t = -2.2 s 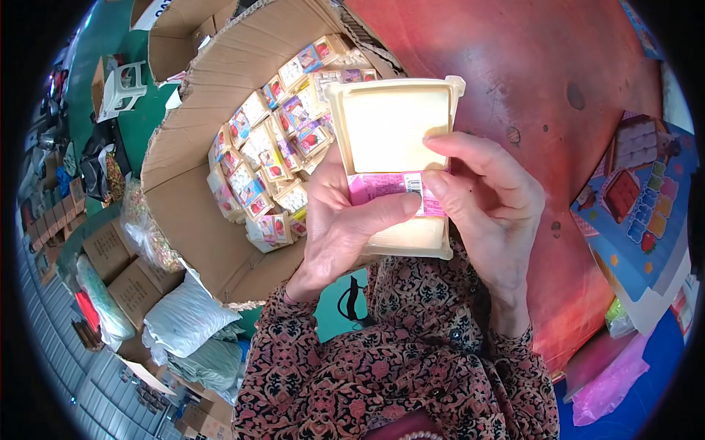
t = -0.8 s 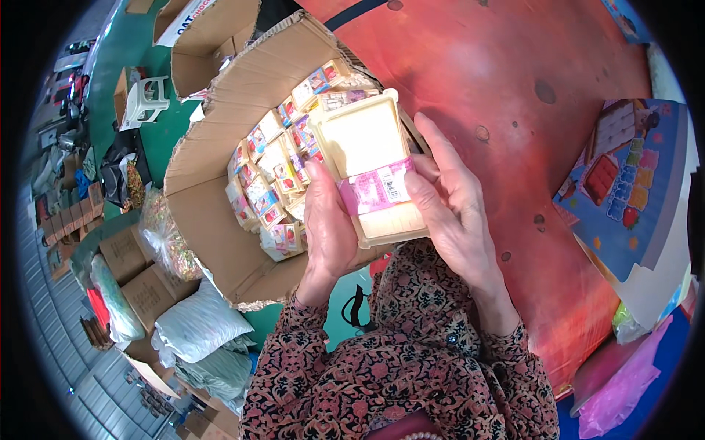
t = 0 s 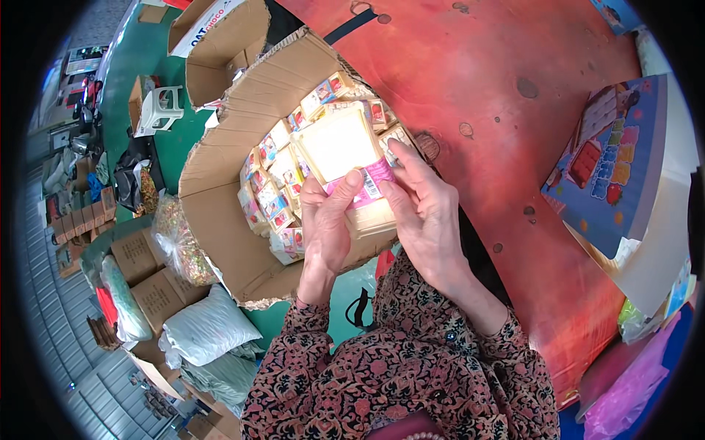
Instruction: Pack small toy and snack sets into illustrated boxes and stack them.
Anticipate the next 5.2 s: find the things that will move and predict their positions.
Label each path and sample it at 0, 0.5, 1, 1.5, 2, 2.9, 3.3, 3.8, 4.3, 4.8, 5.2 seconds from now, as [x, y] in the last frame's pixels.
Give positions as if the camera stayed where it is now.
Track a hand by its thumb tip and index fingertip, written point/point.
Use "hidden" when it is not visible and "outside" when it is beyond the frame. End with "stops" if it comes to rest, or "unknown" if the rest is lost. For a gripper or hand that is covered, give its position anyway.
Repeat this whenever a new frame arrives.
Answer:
snack tray with pink band: [352, 170] [327, 163] [354, 157] [344, 171] [362, 152] [356, 157] [370, 156] [366, 157] [362, 160] [350, 159] hidden
snack tray with yellow band: hidden hidden hidden hidden hidden hidden hidden hidden hidden [342, 211] [357, 201]
left hand: [354, 174]/[342, 148] [297, 175]/[321, 153] [288, 187]/[321, 176] [333, 190]/[334, 179] [312, 174]/[311, 168] [303, 172]/[284, 172] [304, 166]/[274, 152] [296, 178]/[308, 158] [278, 190]/[287, 177] [329, 202]/[336, 192] [339, 193]/[353, 167]
right hand: [385, 180]/[392, 141] [355, 226]/[347, 165] [361, 185]/[357, 164] [358, 195]/[356, 179] [376, 174]/[374, 157] [374, 170]/[374, 161] [383, 171]/[382, 163] [379, 173]/[380, 168] [378, 176]/[381, 172] [371, 173]/[373, 167] [364, 185]/[365, 178]

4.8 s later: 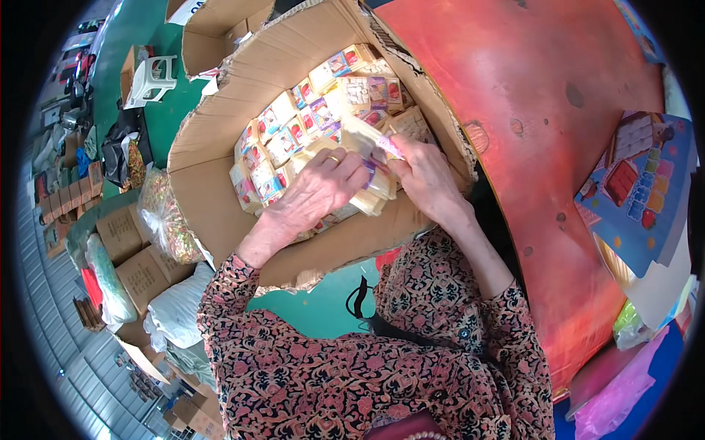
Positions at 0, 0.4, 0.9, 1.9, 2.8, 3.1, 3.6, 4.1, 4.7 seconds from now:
snack tray with pink band: [372, 139] hidden hidden hidden [547, 317] [570, 314] [572, 298] [587, 332] hidden
snack tray with yellow band: [358, 196] [376, 186] [357, 179] [347, 195] [528, 347] [552, 335] [565, 339] [592, 361] [586, 344]
snack tray with purple band: [363, 174] hidden hidden hidden [563, 365] [591, 354] [594, 344] [601, 362] [602, 346]
snack tray with purple band: hidden hidden hidden [350, 99] [586, 303] [592, 298] [594, 301] [582, 310] [585, 304]
left hand: [343, 184]/[354, 175] [356, 176]/[376, 148] [358, 187]/[358, 166] [350, 108]/[345, 100] [571, 308]/[578, 292] [589, 300]/[580, 282] [577, 304]/[563, 299] [587, 299]/[577, 302] [575, 321]/[578, 320]
right hand: [394, 156]/[396, 150] [385, 170]/[386, 161] [388, 183]/[379, 162] [385, 197]/[379, 186] [559, 341]/[570, 334] [569, 332]/[604, 308] [550, 361]/[578, 329] [574, 372]/[591, 343] [573, 356]/[586, 329]

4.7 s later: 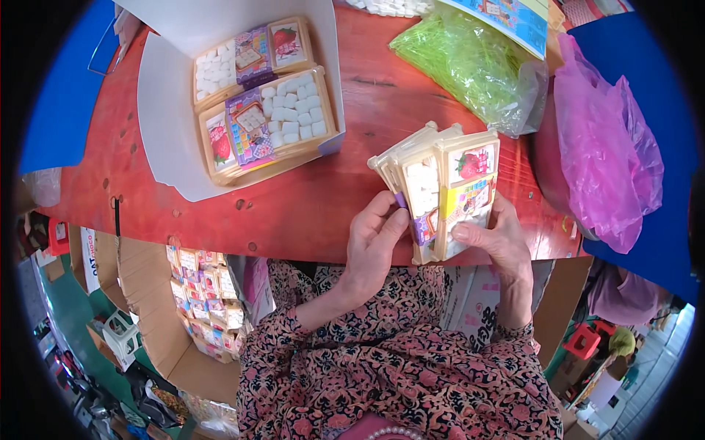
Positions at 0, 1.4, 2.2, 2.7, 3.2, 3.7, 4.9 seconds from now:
snack tray with yellow band: [467, 196] [473, 182] [505, 204] [405, 217] [424, 225] [452, 269] [448, 188]
snack tray with purple band: [424, 198] [432, 183] [447, 170] [447, 170] [447, 170] [447, 170] [482, 139]
snack tray with purple band: [397, 185] [395, 190] [380, 211] [362, 205] [409, 231] [454, 256] [462, 164]
left hand: [405, 208]/[418, 198] [409, 214]/[398, 190] [369, 220]/[370, 205] [389, 236]/[380, 209] [418, 232]/[423, 203] [434, 282]/[444, 252] [441, 201]/[433, 114]
right hand: [453, 229]/[455, 184] [472, 202]/[466, 171] [507, 223]/[502, 189] [407, 245]/[426, 204] [486, 245]/[506, 186] [453, 287]/[458, 222] [460, 213]/[491, 178]

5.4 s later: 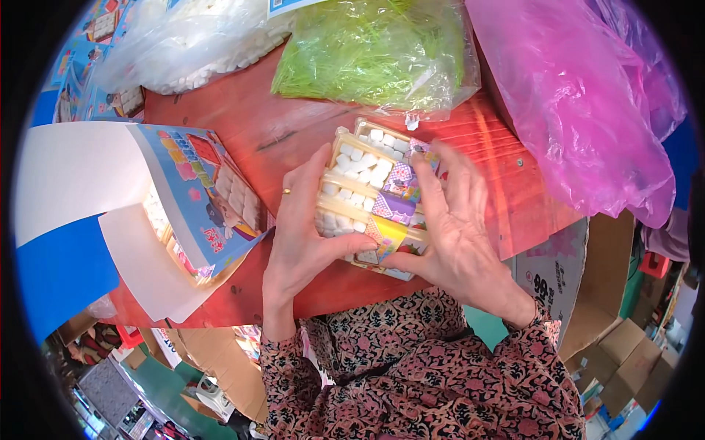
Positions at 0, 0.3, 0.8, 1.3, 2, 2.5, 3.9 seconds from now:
snack tray with pink band: [397, 143] [385, 138] [364, 234] [350, 255] [354, 242] [343, 249] [325, 242]
snack tray with yellow band: [374, 233] [384, 229] [366, 284] [362, 305] [365, 286] [363, 286] [349, 279]
snack tray with purple band: [380, 170] [385, 167] [360, 254] [346, 283] [342, 268] [333, 277] [321, 268]
snack tray with purple band: [377, 202] [387, 198] [365, 268] [360, 292] [361, 272] [357, 276] [342, 268]
left hand: [380, 246]/[327, 148] [390, 245]/[335, 147] [376, 291]/[297, 209] [372, 293]/[305, 243] [368, 290]/[309, 225] [348, 300]/[283, 255] [263, 320]/[240, 308]
right hand: [393, 257]/[414, 157] [412, 252]/[420, 144] [414, 281]/[393, 219] [406, 281]/[376, 240] [399, 268]/[366, 228] [396, 262]/[366, 237] [372, 267]/[332, 245]

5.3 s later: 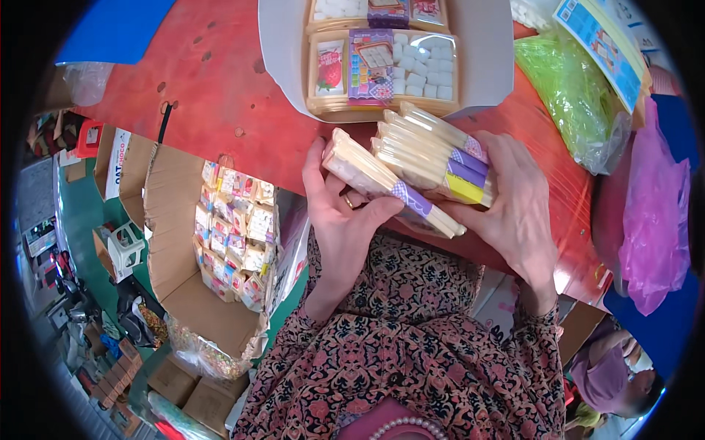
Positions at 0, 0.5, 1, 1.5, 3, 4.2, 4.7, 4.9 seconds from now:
snack tray with pink band: [443, 130] [448, 133] [445, 132] [446, 132] [431, 162] [443, 170] [429, 165] outside
snack tray with yellow band: [432, 178] [438, 178] [435, 182] [433, 185] [426, 214] [434, 217] [421, 240] [511, 12]
snack tray with purple band: [436, 147] [440, 148] [438, 151] [438, 150] [430, 180] [439, 186] [424, 193] outside
snack tray with purple band: [433, 162] [438, 161] [436, 164] [436, 164] [428, 197] [436, 201] [423, 215] outside
snack tray with purple band: [394, 189] [411, 198] [410, 217] [389, 227] [423, 229] [430, 234] [419, 271] [509, 101]
left hand: [400, 200]/[329, 141] [383, 200]/[355, 159] [369, 209]/[354, 187] [349, 225]/[336, 210] [420, 235]/[376, 129] [425, 252]/[382, 152] [403, 294]/[306, 131] [527, 174]/outside
right hand: [455, 201]/[476, 142] [463, 207]/[480, 135] [457, 214]/[478, 134] [455, 218]/[477, 131] [460, 227]/[466, 146] [544, 219]/[500, 151] [445, 324]/[533, 125] unknown

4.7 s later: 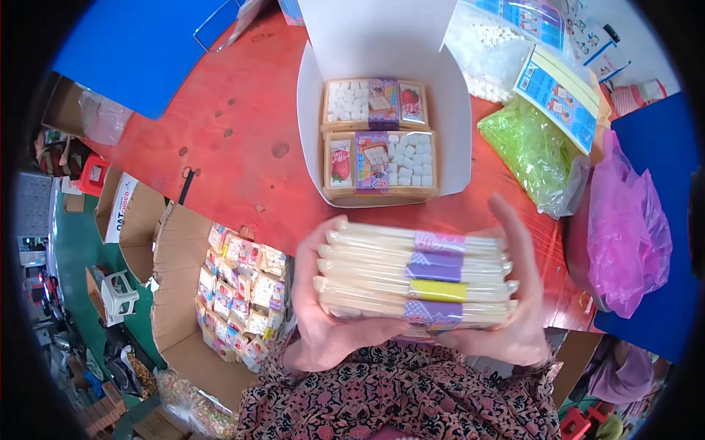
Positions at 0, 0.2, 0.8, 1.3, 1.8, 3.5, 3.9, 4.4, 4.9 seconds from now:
snack tray with pink band: [419, 239] [460, 105] hidden hidden [397, 190] [351, 228] [391, 219] [413, 217] [556, 227]
snack tray with yellow band: [416, 288] [457, 163] [486, 85] [500, 36] hidden hidden hidden hidden hidden
snack tray with purple band: [416, 257] [459, 123] hidden hidden hidden [387, 200] [442, 207] [495, 215] [534, 222]
snack tray with purple band: [416, 272] [458, 141] hidden hidden hidden [405, 187] [395, 199] [384, 213] [372, 226]
snack tray with purple band: [416, 309] [454, 209] [461, 52] [478, 86] hidden hidden hidden hidden hidden
left hand: [406, 327]/[335, 217] [454, 243]/[337, 102] [315, 46]/[384, 48] [395, 181]/[392, 136] [296, 213]/[353, 168] [340, 244]/[367, 176] [383, 253]/[344, 186] [383, 285]/[356, 202] [367, 236]/[364, 201]
right hand: [439, 346]/[491, 199] [504, 250]/[542, 74] [509, 44]/[492, 33] [534, 106]/[564, 33] [398, 293]/[361, 337] [520, 248]/[497, 232] [443, 282]/[470, 222] [477, 261]/[469, 225] [552, 261]/[526, 209]

